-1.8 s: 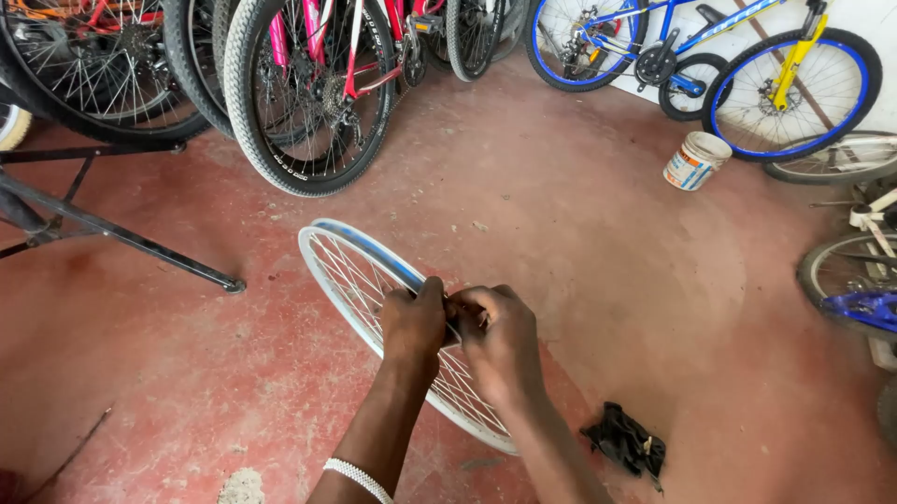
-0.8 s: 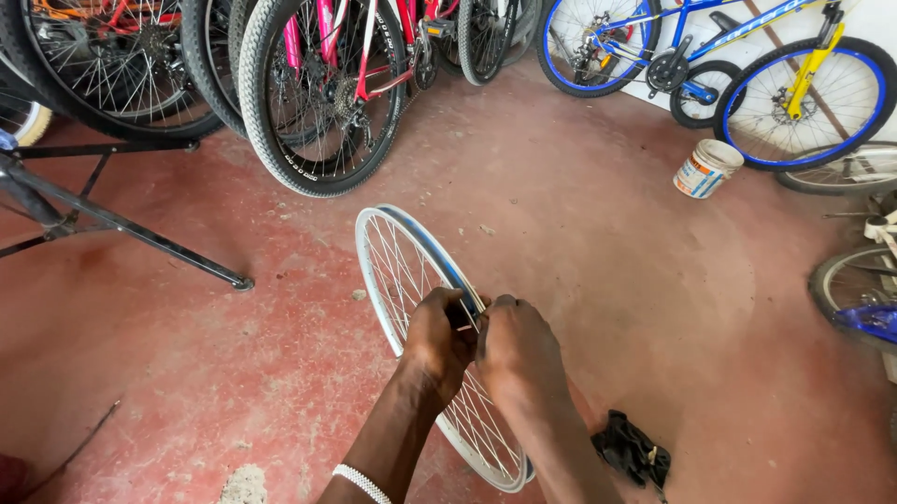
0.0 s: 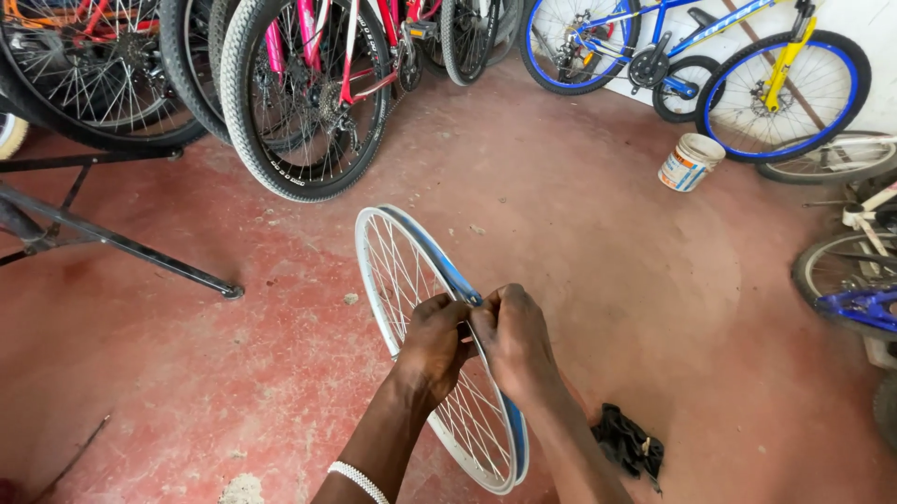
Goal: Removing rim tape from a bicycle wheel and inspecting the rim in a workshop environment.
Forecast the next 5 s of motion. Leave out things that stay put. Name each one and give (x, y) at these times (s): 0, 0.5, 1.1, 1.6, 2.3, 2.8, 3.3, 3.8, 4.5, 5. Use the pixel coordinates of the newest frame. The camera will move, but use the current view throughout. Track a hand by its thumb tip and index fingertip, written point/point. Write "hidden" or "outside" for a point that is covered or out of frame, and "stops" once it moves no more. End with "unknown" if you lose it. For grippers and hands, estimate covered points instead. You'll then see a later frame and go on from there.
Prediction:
silver spoked bicycle wheel: (437, 353) (446, 350) (442, 353) (446, 347) (463, 329) (469, 363) (453, 379) (461, 395) (477, 270) (500, 296)
blue rim tape: (469, 294) (476, 314) (487, 303) (522, 333) (524, 329) (516, 386) (482, 385) (486, 390) (387, 231) (438, 208)
left hand: (473, 303)/(481, 299) (476, 294)/(479, 296) (494, 310)/(480, 319) (473, 327)/(458, 334) (485, 312)/(478, 330) (469, 286)/(494, 338) (402, 266)/(414, 263) (413, 270)/(415, 281) (408, 303)/(419, 300) (380, 311)/(412, 331)
right hand: (486, 312)/(491, 319) (480, 303)/(482, 308) (498, 306)/(492, 315) (533, 324)/(534, 330) (526, 287)/(514, 292) (499, 284)/(484, 295) (520, 321)/(497, 327) (485, 341)/(510, 348) (650, 218)/(647, 227) unknown

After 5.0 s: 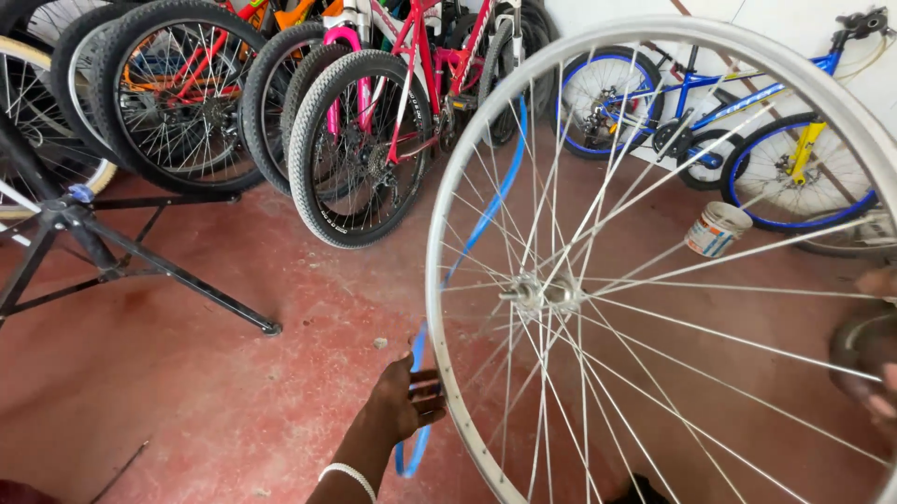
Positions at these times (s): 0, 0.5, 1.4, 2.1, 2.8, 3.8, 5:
silver spoked bicycle wheel: (520, 340) (534, 358) (506, 412) (529, 405) (480, 416) (516, 423) (541, 448)
blue rim tape: (462, 255) (553, 279) (594, 360) (628, 356) (571, 379) (562, 350) (554, 354)
left hand: (406, 350)/(435, 371) (359, 314)/(373, 339) (433, 322)/(401, 316) (459, 337)/(428, 332) (455, 358)/(425, 343) (483, 350)/(476, 359) (539, 375)/(532, 374)

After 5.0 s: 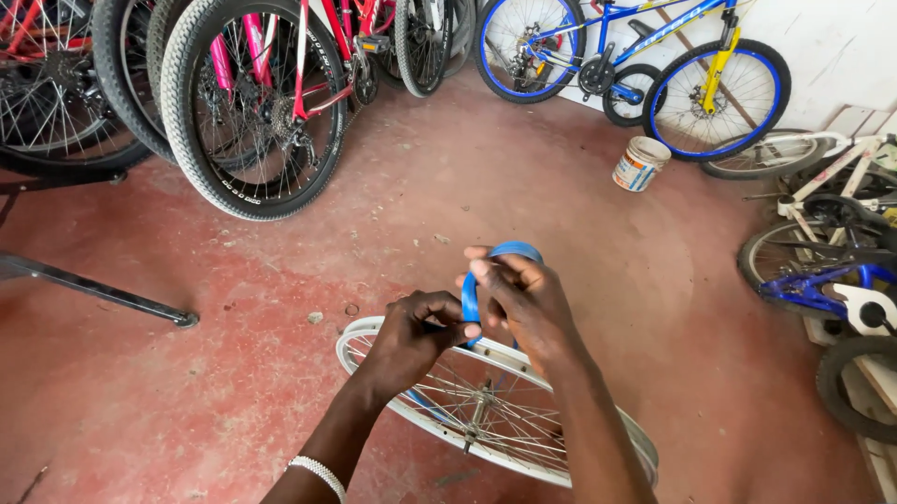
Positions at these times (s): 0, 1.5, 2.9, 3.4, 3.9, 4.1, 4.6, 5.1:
silver spoked bicycle wheel: (482, 406) (501, 413) (473, 439) (475, 444) (478, 445) stops
blue rim tape: (471, 301) (505, 317) (490, 369) stops
small round metal spoke wrench: hidden (567, 315) (518, 317) (473, 321) (471, 313) (462, 325) (458, 327) (477, 364)
left hand: (477, 331)/(470, 331) (481, 334)/(479, 331) (430, 314)/(430, 323) (459, 332)/(460, 305) (458, 315)/(458, 309) (455, 310)/(454, 321) (452, 308)/(450, 334) (450, 319)/(444, 329)
right hand: (477, 269)/(468, 266) (572, 257)/(569, 271) (501, 304)/(504, 296) (470, 300)/(474, 297) (470, 292)/(468, 312) (459, 299)/(459, 323) (455, 307)/(457, 323) (481, 361)/(487, 354)

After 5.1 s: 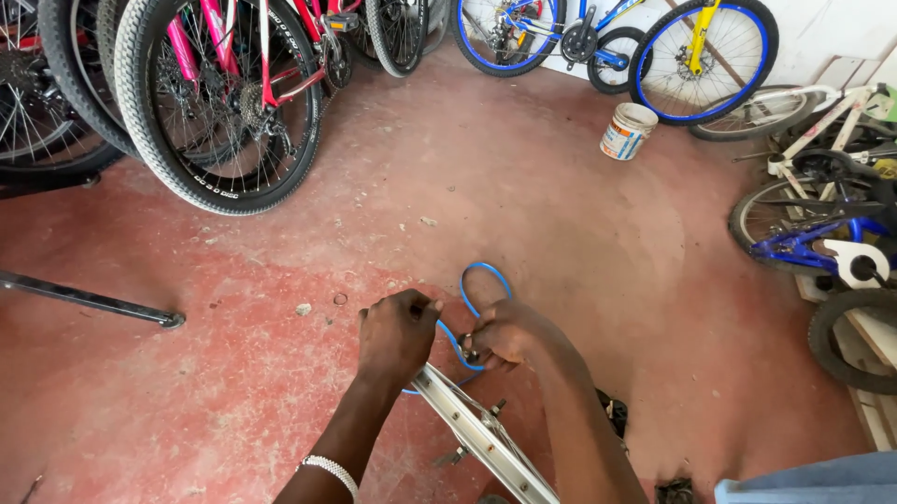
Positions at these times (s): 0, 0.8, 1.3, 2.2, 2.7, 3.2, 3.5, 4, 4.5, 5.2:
silver spoked bicycle wheel: (476, 431) (480, 431) (480, 433) (478, 407) hidden hidden hidden hidden hidden hidden
small round metal spoke wrench: (469, 347) (516, 370) (542, 430) hidden hidden hidden hidden hidden hidden hidden
left hand: (438, 303)/(433, 314) (438, 309)/(433, 317) (434, 310)/(430, 317) (486, 313)/(513, 269) unknown
right hand: (474, 344)/(480, 337) (513, 351)/(533, 344) (511, 326)/(519, 334) (543, 340)/(530, 339) unknown

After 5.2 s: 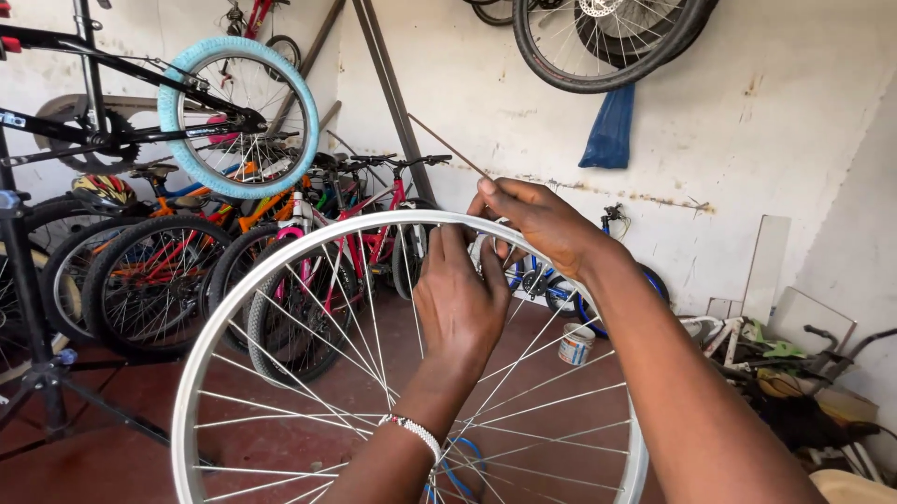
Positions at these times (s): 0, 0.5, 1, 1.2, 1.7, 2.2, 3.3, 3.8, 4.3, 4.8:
silver spoked bicycle wheel: (418, 437) (419, 433) (421, 434) (418, 436) (424, 437) (420, 445) (449, 454) stops
left hand: (485, 245)/(476, 248) (484, 245)/(478, 249) (487, 245)/(483, 252) (487, 246)/(482, 252) (475, 245)/(453, 251) (508, 258)/(518, 265) (473, 252)/(479, 255) (476, 249)/(482, 257) (485, 252)/(480, 253) (482, 254)/(490, 252)
right hand: (485, 187)/(475, 208) (482, 189)/(476, 211) (478, 199)/(480, 215) (480, 199)/(480, 214) (485, 204)/(485, 219) (515, 236)/(515, 245) (460, 233)/(470, 234) (481, 210)/(480, 227) (478, 218)/(478, 225) (474, 220)/(480, 233)

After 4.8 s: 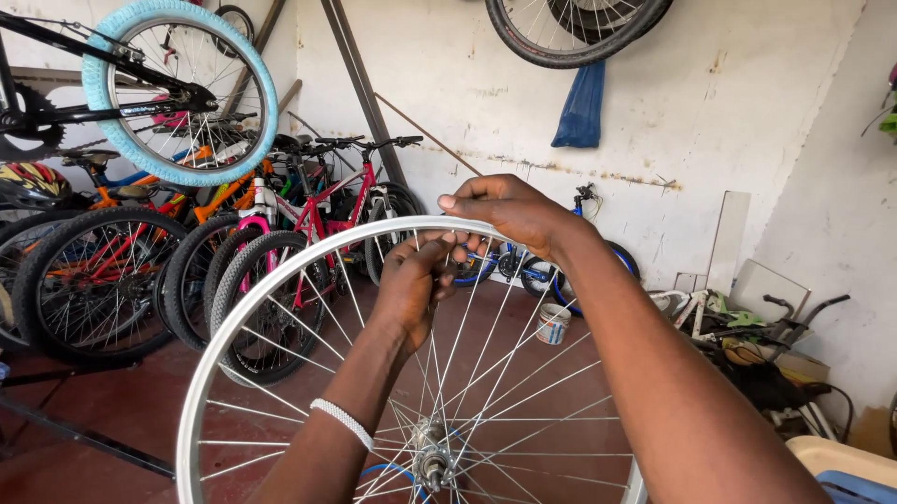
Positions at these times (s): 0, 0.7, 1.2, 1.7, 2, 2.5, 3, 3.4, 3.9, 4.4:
left hand: (451, 237)/(459, 235) (454, 238)/(456, 237) (450, 236)/(456, 236) (456, 237)/(460, 235) (456, 239)/(460, 238) (454, 235)/(462, 234) (448, 238)/(455, 233) (442, 237)/(449, 228) (456, 255)/(420, 236) (491, 259)/(483, 262)
right hand: (441, 202)/(448, 215) (453, 199)/(455, 214) (461, 209)/(456, 213) (477, 214)/(462, 213) (475, 217)/(459, 213) (472, 214)/(454, 208) (465, 212)/(452, 209) (464, 206)/(451, 204) (482, 206)/(466, 210) (477, 212)/(462, 212)

